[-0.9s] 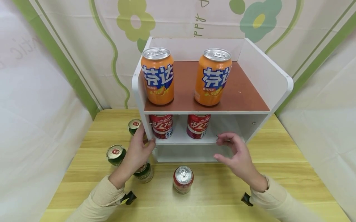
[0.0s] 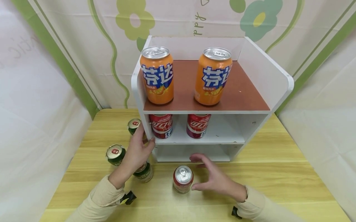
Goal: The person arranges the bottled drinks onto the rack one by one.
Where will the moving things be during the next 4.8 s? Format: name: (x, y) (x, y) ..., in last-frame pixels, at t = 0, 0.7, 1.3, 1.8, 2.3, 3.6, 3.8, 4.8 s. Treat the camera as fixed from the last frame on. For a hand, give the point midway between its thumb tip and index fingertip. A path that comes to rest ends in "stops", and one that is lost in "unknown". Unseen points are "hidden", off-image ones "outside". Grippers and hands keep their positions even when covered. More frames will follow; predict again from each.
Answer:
red Coca-Cola can with yellow-black pattern: (183, 179) (183, 179) (183, 179) (184, 178) (192, 168) (217, 147) (223, 143) (229, 127)
right hand: (191, 173) (180, 180) (178, 181) (181, 179) (190, 169) (218, 143) (223, 138) (233, 115)

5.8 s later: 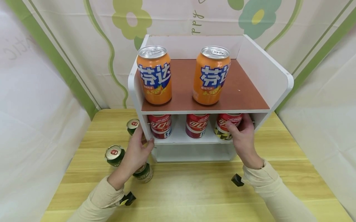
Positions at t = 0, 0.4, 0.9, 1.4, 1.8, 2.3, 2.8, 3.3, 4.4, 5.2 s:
right hand: (231, 113) (233, 113) (230, 120) (229, 122) (230, 121) (230, 121) (230, 121) (231, 121) (236, 140) (252, 147)

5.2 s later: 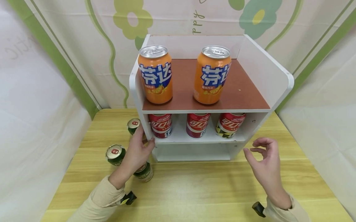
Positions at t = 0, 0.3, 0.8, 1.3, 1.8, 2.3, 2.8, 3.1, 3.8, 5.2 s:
right hand: (253, 147) (251, 144) (238, 136) stops

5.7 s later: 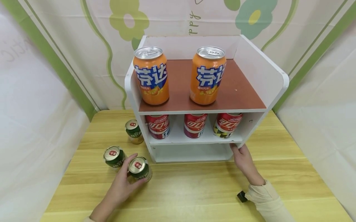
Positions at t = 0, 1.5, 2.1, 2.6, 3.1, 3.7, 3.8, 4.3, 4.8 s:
small green and gold can: (140, 169) (153, 171) (168, 171) (174, 164) (181, 157) (192, 154) (193, 154) (204, 151) (213, 150)
left hand: (140, 169) (156, 170) (170, 170) (176, 163) (183, 159) (193, 152) (195, 152) (205, 149) (214, 147)

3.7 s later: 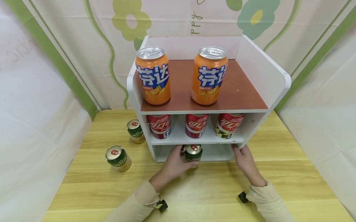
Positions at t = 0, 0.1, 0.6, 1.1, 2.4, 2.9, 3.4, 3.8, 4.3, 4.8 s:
small green and gold can: (193, 154) (195, 154) (205, 151) (214, 150) (221, 148) stops
left hand: (194, 152) (196, 152) (207, 150) (216, 147) (222, 143) (222, 142) (223, 143) (221, 142) (216, 144) (210, 147)

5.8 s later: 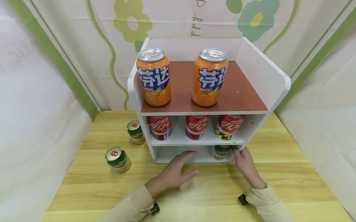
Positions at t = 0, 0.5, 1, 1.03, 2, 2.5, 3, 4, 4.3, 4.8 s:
left hand: (198, 163) (189, 166) (180, 167) (179, 167) (155, 169) (134, 165) (112, 163) (113, 157) (115, 156) (118, 154)

